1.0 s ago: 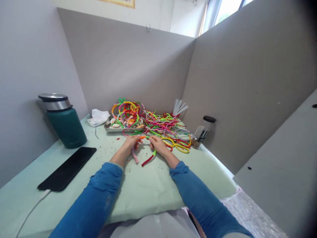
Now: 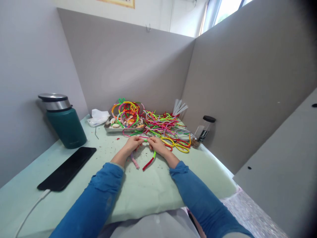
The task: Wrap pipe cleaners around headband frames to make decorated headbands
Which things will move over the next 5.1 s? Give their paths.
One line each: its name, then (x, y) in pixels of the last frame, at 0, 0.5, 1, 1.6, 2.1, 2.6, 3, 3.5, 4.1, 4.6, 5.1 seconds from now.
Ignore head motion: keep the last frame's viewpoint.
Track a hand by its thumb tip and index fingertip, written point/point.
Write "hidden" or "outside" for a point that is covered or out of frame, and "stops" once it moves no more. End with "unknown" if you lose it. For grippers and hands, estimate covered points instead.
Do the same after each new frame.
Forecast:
left hand: (146, 140)/(142, 144) (145, 139)/(142, 145) (146, 140)/(143, 145) (144, 136)/(142, 145) (140, 132)/(143, 145) (141, 133)/(143, 145) (143, 135)/(142, 145) (145, 136)/(142, 145) (146, 139)/(143, 146) stops

